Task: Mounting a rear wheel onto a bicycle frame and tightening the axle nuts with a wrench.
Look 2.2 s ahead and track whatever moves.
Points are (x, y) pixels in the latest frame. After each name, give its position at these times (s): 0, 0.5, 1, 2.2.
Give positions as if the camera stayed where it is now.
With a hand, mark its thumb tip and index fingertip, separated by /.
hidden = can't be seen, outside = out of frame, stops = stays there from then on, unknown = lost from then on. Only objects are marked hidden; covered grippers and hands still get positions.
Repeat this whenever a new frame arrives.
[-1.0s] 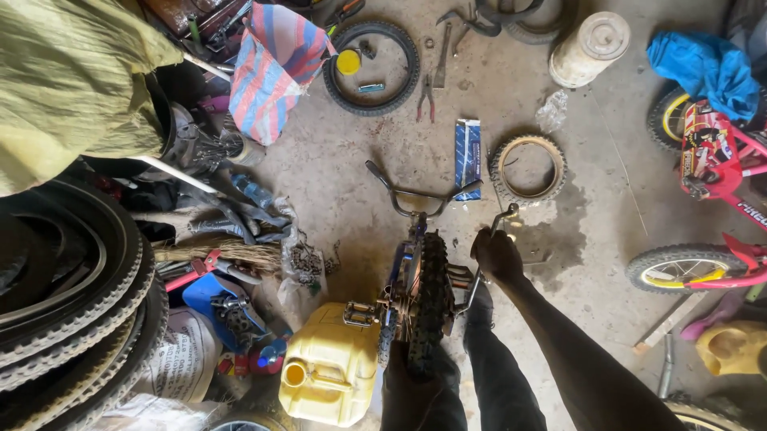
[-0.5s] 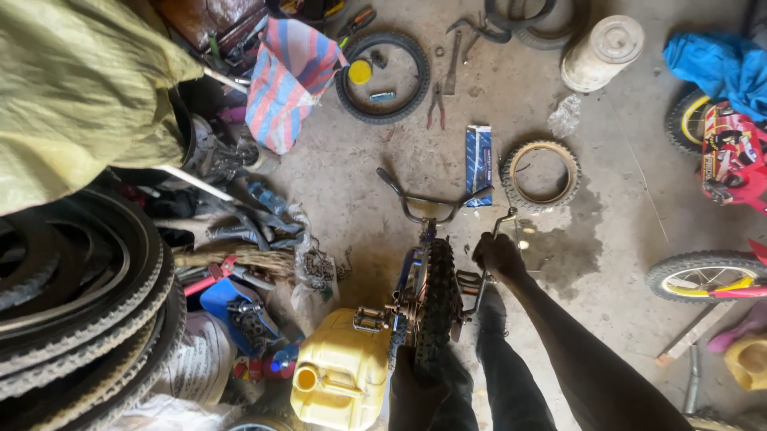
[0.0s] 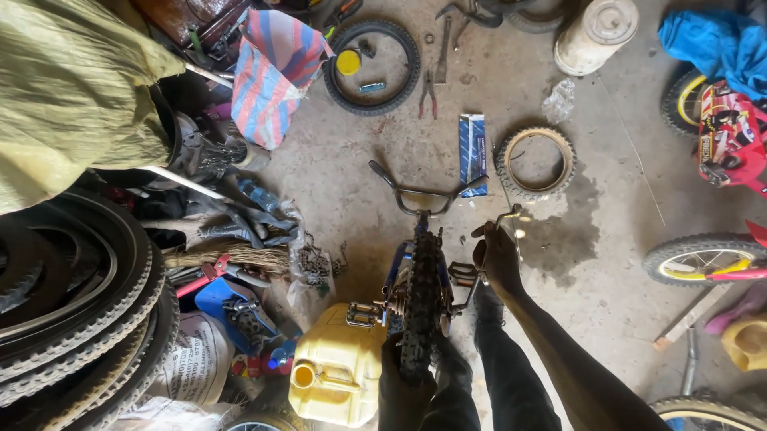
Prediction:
left hand: (422, 380)/(402, 334) (451, 344)/(423, 310) (443, 365)/(420, 314) (442, 375)/(418, 322)
right hand: (490, 224)/(472, 237) (485, 229)/(476, 256) (480, 222)/(472, 253) (468, 224)/(467, 232)

